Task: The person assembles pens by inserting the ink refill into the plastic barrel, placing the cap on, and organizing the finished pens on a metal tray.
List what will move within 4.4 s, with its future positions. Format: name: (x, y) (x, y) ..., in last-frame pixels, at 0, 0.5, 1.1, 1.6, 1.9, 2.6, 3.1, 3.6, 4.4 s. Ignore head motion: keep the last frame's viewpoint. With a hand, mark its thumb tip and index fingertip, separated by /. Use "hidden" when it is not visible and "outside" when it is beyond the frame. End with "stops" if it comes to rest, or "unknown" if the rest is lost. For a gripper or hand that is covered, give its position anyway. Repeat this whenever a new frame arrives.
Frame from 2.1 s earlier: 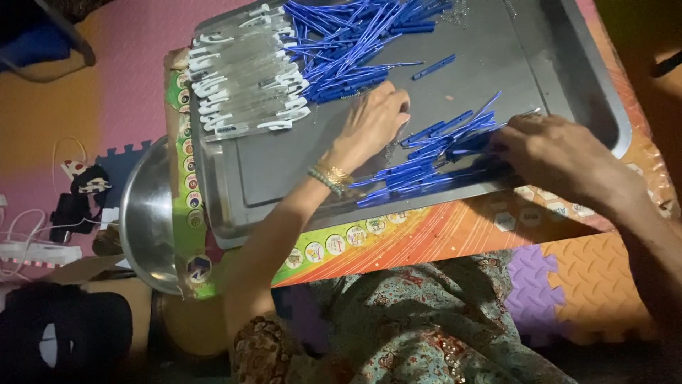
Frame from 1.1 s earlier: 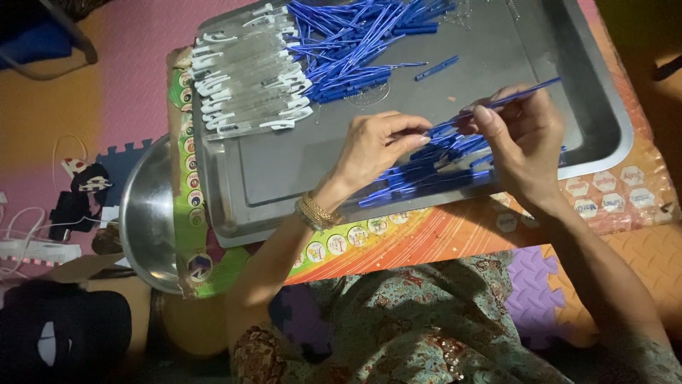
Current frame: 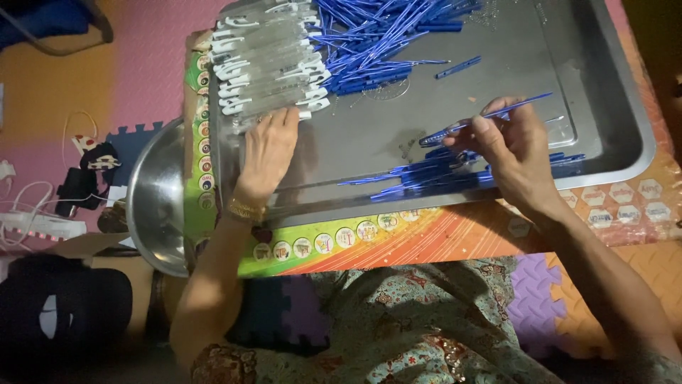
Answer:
blue ink refill: (488, 115) (487, 123) (472, 117) hidden hidden hidden hidden hidden hidden
clear pen barrel with white clip: (271, 119) (372, 143) (388, 142) (374, 122) (380, 124) (377, 136) (375, 141) (380, 152) (384, 157)
blue plastic pen plunger: hidden hidden hidden hidden (442, 106) (424, 133) (432, 138) (444, 132) (437, 139)
left hand: (287, 122)/(291, 114) (384, 149)/(393, 130) (392, 147)/(401, 126) (381, 128)/(384, 105) (385, 132)/(390, 109) (390, 145)/(395, 123) (393, 150)/(395, 140) (397, 161)/(409, 135) (398, 164)/(409, 141)
right hand: (479, 122)/(482, 114) (454, 132)/(464, 119) (437, 131)/(448, 113) (456, 124)/(450, 127) (450, 125)/(445, 117) (441, 140)/(434, 141) (435, 145)/(429, 133) (460, 131)/(452, 125) (437, 135)/(442, 120)

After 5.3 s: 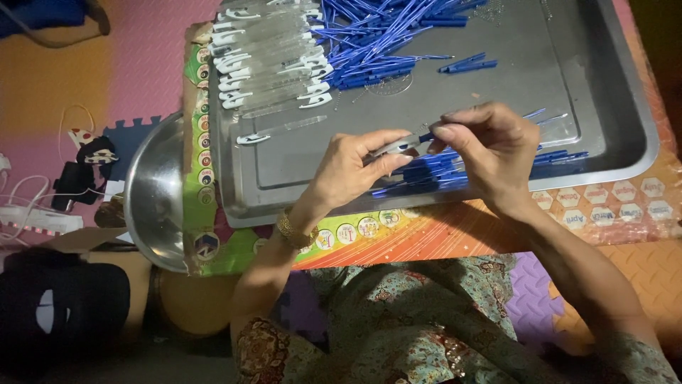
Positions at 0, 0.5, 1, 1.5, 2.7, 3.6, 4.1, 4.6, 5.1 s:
blue plastic pen plunger: (428, 137) (424, 137) (422, 136) (422, 136) (443, 129) (448, 131) (432, 138) (430, 141) (427, 141)
right hand: (436, 129)/(446, 116) (429, 132)/(438, 125) (427, 133)/(426, 124) (427, 131)/(424, 125) (487, 109)/(489, 105) (490, 115)/(489, 113) (455, 128)/(462, 121) (448, 130)/(457, 123) (441, 132)/(443, 124)

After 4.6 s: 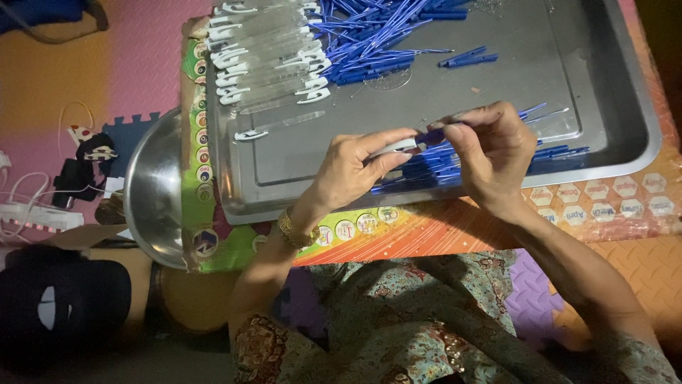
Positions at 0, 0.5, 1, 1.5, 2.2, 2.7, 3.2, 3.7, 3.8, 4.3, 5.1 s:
blue plastic pen plunger: (432, 135) (429, 136) (428, 137) (429, 137) (447, 126) (438, 130) (431, 136) stops
right hand: (450, 125)/(459, 117) (443, 127)/(445, 118) (446, 125)/(449, 119) (448, 125)/(453, 119) (484, 112)/(494, 108) (471, 112)/(477, 108) (462, 126)/(470, 118) (456, 129)/(461, 118) stops

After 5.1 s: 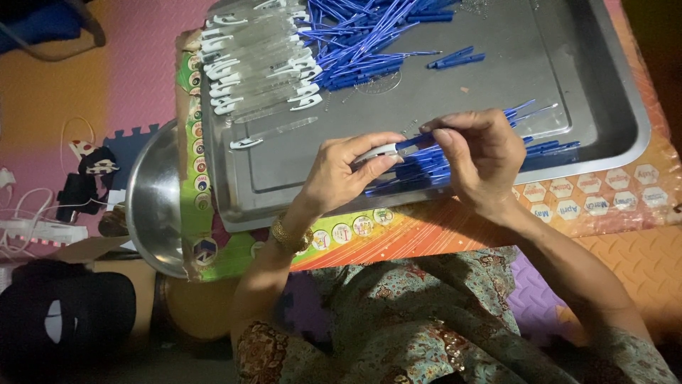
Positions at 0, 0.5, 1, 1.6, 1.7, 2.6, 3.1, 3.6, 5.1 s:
clear pen barrel with white clip: (372, 154) (367, 150) (370, 153) (374, 155) (375, 155) (378, 154) (380, 155) (387, 146) (388, 135)
blue plastic pen plunger: (417, 140) (417, 136) (415, 141) (413, 144) (409, 147) (405, 145) (403, 145) (420, 134) hidden
left hand: (390, 159)/(401, 142) (388, 156)/(397, 136) (388, 158)/(399, 139) (391, 163)/(403, 145) (393, 163)/(404, 144) (396, 162)/(402, 143) (398, 163)/(396, 139) (389, 156)/(394, 133) (386, 154)/(389, 130)
right hand: (442, 129)/(446, 119) (448, 122)/(455, 116) (441, 130)/(452, 123) (429, 136)/(436, 127) (430, 140)/(434, 130) (406, 142)/(405, 136) (406, 139)/(403, 135) (430, 124)/(433, 123) (414, 132)/(418, 115)

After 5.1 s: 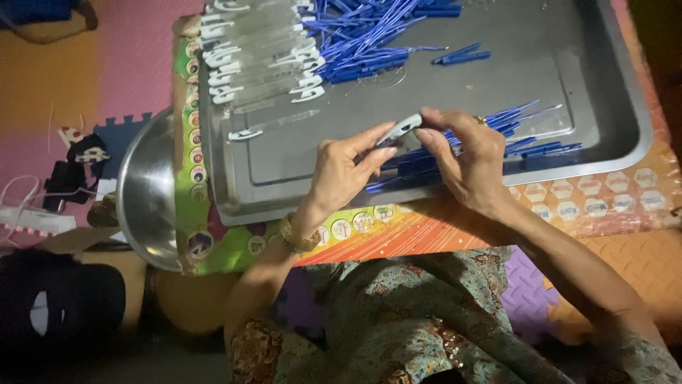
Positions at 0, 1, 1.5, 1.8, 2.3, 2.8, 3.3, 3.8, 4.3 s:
clear pen barrel with white clip: (392, 133) (386, 144) (385, 153) (385, 151) stops
blue plastic pen plunger: hidden hidden (477, 108) (453, 118) (441, 133) (437, 138) (433, 140) (424, 140) hidden
left hand: (390, 153)/(393, 129) (389, 156)/(396, 139) (389, 164)/(396, 144) stops
right hand: (419, 131)/(424, 115) (416, 139)/(410, 134) (525, 80)/(515, 91) (498, 90)/(492, 97) (475, 105)/(473, 110) (456, 119)/(456, 123) (458, 117)/(454, 124) (432, 146)/(437, 134) (419, 159)/(417, 138)

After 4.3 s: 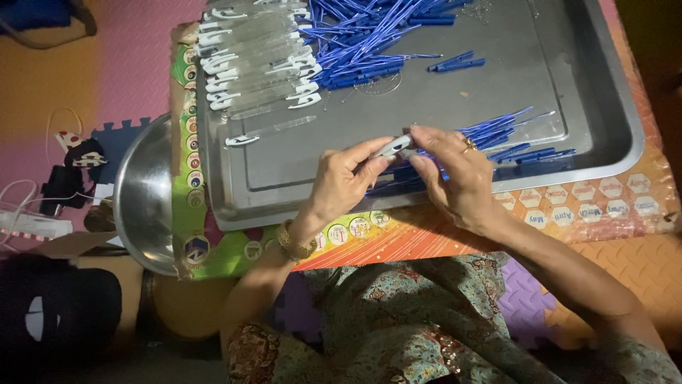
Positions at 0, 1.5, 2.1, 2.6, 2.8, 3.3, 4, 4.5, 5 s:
clear pen barrel with white clip: (386, 150) (385, 148) (116, 185) hidden hidden hidden hidden hidden hidden
blue ink refill: (407, 58) (407, 58) (407, 58) (407, 57) (405, 57) (457, 55) (482, 88) (472, 110) (472, 110)
left hand: (387, 159)/(396, 144) (376, 150)/(393, 145) (130, 190)/(115, 181) (136, 183)/(138, 189) (185, 129)/(188, 121) (408, 123)/(406, 124) (423, 143)/(427, 123) (424, 145)/(418, 118) (425, 143)/(432, 122)
right hand: (415, 159)/(412, 138) (412, 154)/(411, 125) (421, 133)/(417, 119) (436, 69)/(420, 45) (423, 59)/(419, 49) (457, 84)/(464, 76) (441, 118)/(452, 109) (432, 136)/(443, 126) (431, 141)/(438, 131)

